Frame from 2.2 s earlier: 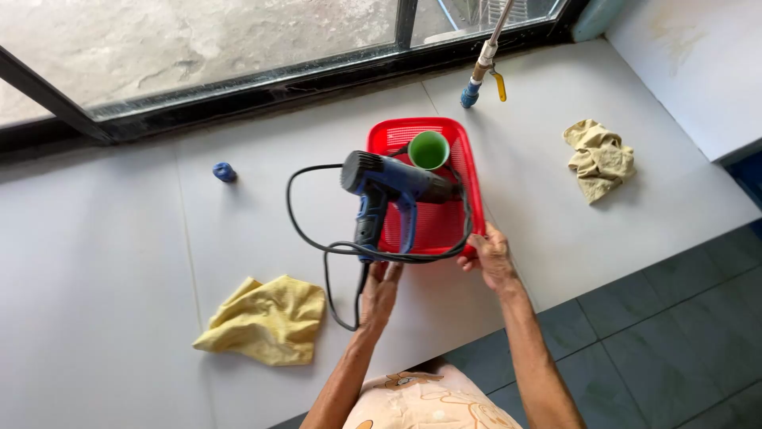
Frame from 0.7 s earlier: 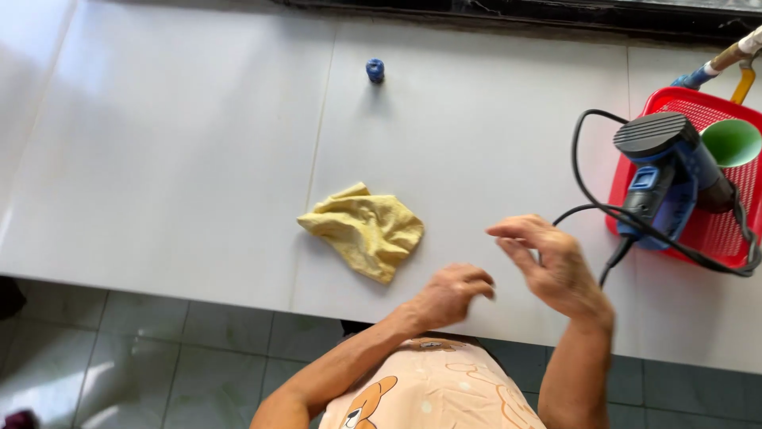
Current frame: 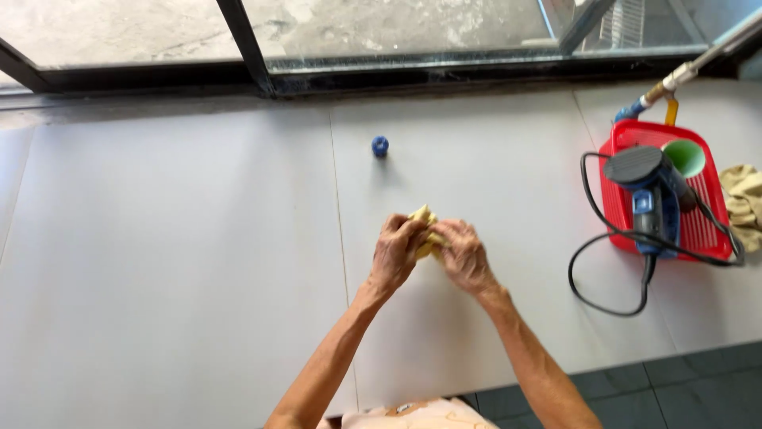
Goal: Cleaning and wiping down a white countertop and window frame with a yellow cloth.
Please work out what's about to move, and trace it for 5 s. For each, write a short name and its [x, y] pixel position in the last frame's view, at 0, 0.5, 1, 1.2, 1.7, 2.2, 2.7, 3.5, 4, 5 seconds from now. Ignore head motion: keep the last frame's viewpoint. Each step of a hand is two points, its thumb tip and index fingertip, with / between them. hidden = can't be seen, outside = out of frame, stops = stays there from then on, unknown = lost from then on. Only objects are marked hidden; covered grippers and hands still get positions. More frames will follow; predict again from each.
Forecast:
yellow cloth: [425, 232] [450, 105] [391, 95] [394, 99] [508, 87] [421, 114] [416, 100] [372, 89] [376, 125] [364, 194]
left hand: [424, 234]/[424, 222] [436, 115]/[448, 94] [379, 121]/[379, 113] [388, 120]/[389, 112] [494, 99]/[495, 97] [411, 131]/[417, 123] [409, 122]/[416, 113] [362, 101]/[371, 90] [364, 141]/[375, 139] [359, 222]/[369, 203]
right hand: [432, 247]/[430, 229] [456, 115]/[454, 99] [391, 106]/[382, 95] [406, 110]/[396, 100] [513, 95]/[510, 86] [437, 122]/[425, 116] [436, 114]/[422, 104] [388, 93]/[371, 84] [392, 135]/[377, 133] [386, 210]/[369, 195]

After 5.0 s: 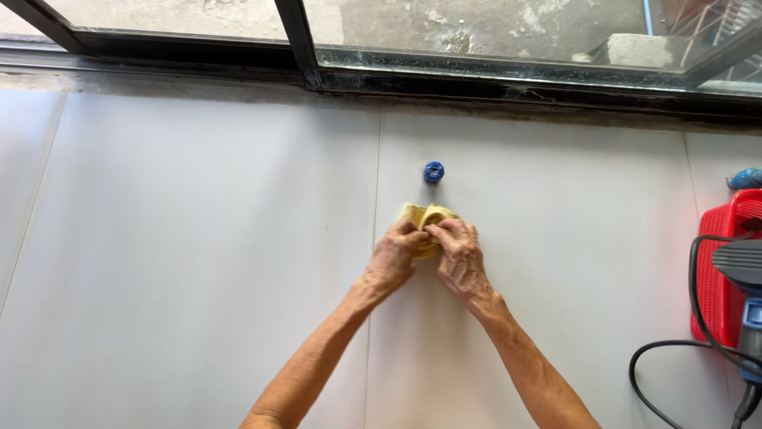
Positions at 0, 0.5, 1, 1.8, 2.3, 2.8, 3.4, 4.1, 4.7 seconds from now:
yellow cloth: [425, 224] [403, 96] [361, 109] [336, 217] [337, 189] [351, 253] [403, 123] [397, 252] outside
left hand: [413, 254]/[428, 235] [385, 107]/[400, 88] [332, 134]/[335, 108] [307, 257]/[328, 226] [325, 218]/[335, 195] [324, 292]/[346, 266] [381, 141]/[395, 124] [372, 275]/[390, 257] outside
right hand: [447, 246]/[430, 226] [412, 108]/[405, 82] [346, 124]/[348, 102] [348, 230]/[330, 218] [347, 197]/[336, 191] [367, 275]/[349, 261] [410, 148]/[402, 122] [408, 277]/[393, 259] outside

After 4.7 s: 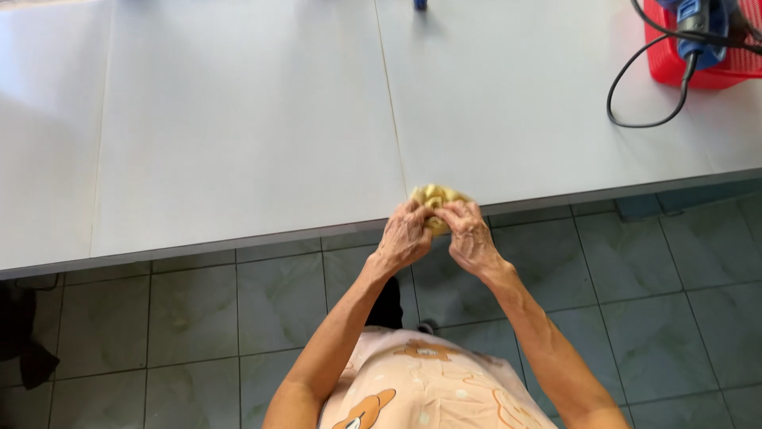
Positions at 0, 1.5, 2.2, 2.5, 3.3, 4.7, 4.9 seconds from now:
yellow cloth: [437, 203] [353, 110] [410, 246] [457, 238] [427, 135] outside outside
left hand: [422, 228]/[430, 213] [348, 130]/[354, 118] [388, 232]/[399, 224] [408, 205]/[433, 216] [473, 83]/[469, 99] outside outside
right hand: [457, 229]/[436, 215] [370, 126]/[360, 111] [421, 242]/[416, 228] [470, 241]/[457, 225] [465, 140]/[489, 117] outside outside

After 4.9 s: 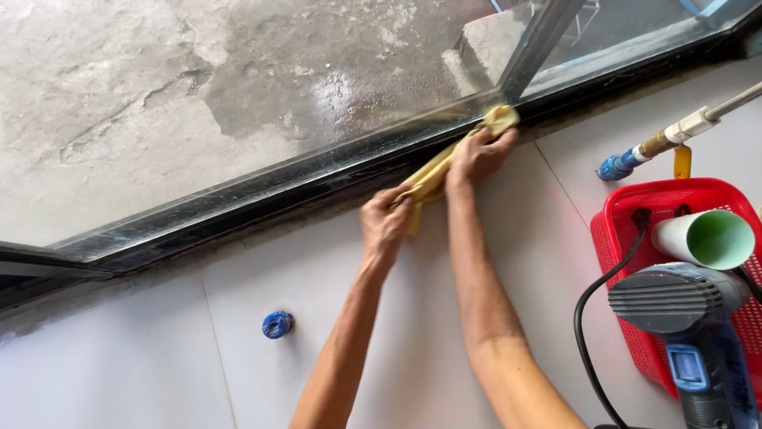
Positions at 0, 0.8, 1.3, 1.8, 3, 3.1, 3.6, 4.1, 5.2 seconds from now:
yellow cloth: [450, 161] [452, 165] [432, 174] [398, 178] [488, 105] [493, 76] [485, 133] [446, 101] [395, 205]
left hand: [412, 196]/[411, 184] [422, 210]/[420, 191] [404, 233]/[396, 211] [375, 248]/[370, 227] [458, 167]/[465, 131] [472, 137]/[481, 91] [430, 220]/[440, 192] [424, 151]/[433, 116] [379, 267]/[378, 241]
right hand: [492, 131]/[517, 128] [489, 119]/[490, 121] [466, 132]/[473, 126] [437, 134]/[461, 119] [555, 41]/[589, 15] outside [491, 121]/[521, 101] [513, 39]/[558, 6] [416, 160]/[425, 141]

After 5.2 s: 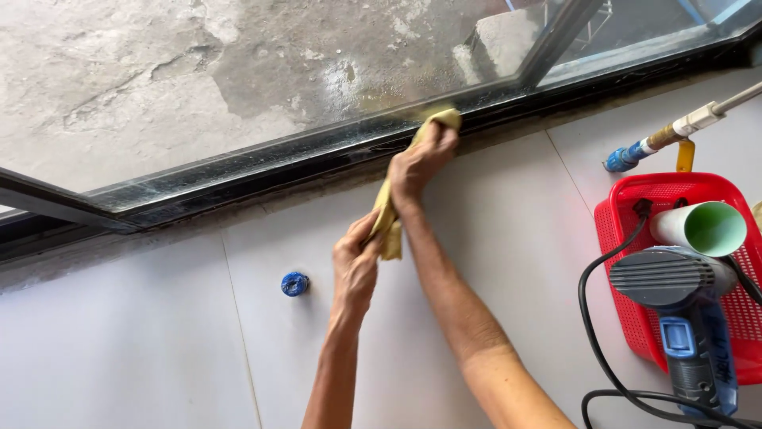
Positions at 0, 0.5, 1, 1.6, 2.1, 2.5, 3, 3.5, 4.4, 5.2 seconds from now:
yellow cloth: [399, 179] [482, 142] [397, 189] [383, 168] [302, 177] [312, 128] [298, 144] [253, 185] [236, 214] [130, 205]
left hand: [381, 234]/[381, 210] [459, 186]/[462, 165] [380, 237]/[387, 215] [343, 225]/[352, 200] [264, 253]/[272, 222] [275, 204]/[284, 177] [263, 199]/[272, 175] [234, 240]/[243, 213] [237, 274]/[248, 246] [161, 280]/[168, 261]
right hand: [422, 139]/[431, 121] [513, 116]/[523, 105] [438, 168]/[445, 156] [412, 138]/[424, 131] [331, 152]/[340, 125] [344, 92]/[360, 73] [335, 106]/[334, 90] [266, 166]/[253, 155] [223, 196]/[204, 189] [107, 197]/[82, 192]

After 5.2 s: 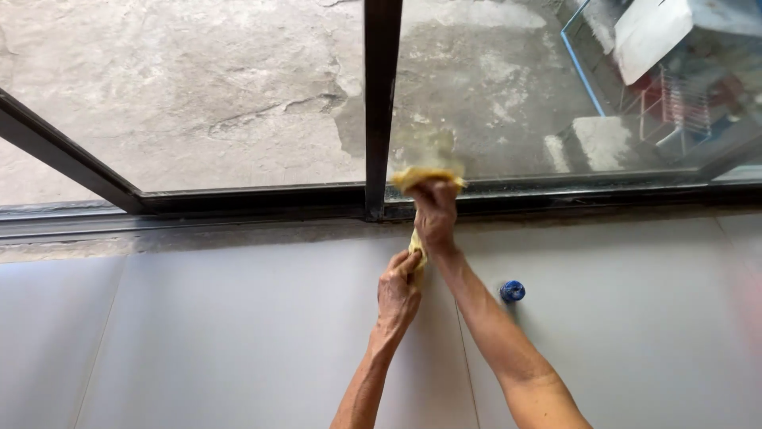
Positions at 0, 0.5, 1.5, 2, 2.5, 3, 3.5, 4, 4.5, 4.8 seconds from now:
yellow cloth: [421, 203] [443, 86] [368, 47] [382, 147] [380, 201] [386, 67] [379, 186] [489, 215] [405, 219] [421, 212]
left hand: [417, 267]/[420, 253] [414, 187]/[421, 157] [358, 135]/[359, 98] [367, 216]/[376, 189] [375, 269]/[388, 254] [359, 163]/[366, 134] [367, 250]/[383, 231] [435, 249]/[450, 229] [365, 266]/[369, 250] [388, 251]/[393, 232]
right hand: [415, 194]/[408, 187] [484, 17]/outside outside [386, 140]/[382, 133] [380, 202]/[375, 196] [406, 33]/[408, 14] [379, 176]/[372, 166] [528, 200]/[541, 194] [432, 197]/[443, 194] [455, 200]/[465, 200]

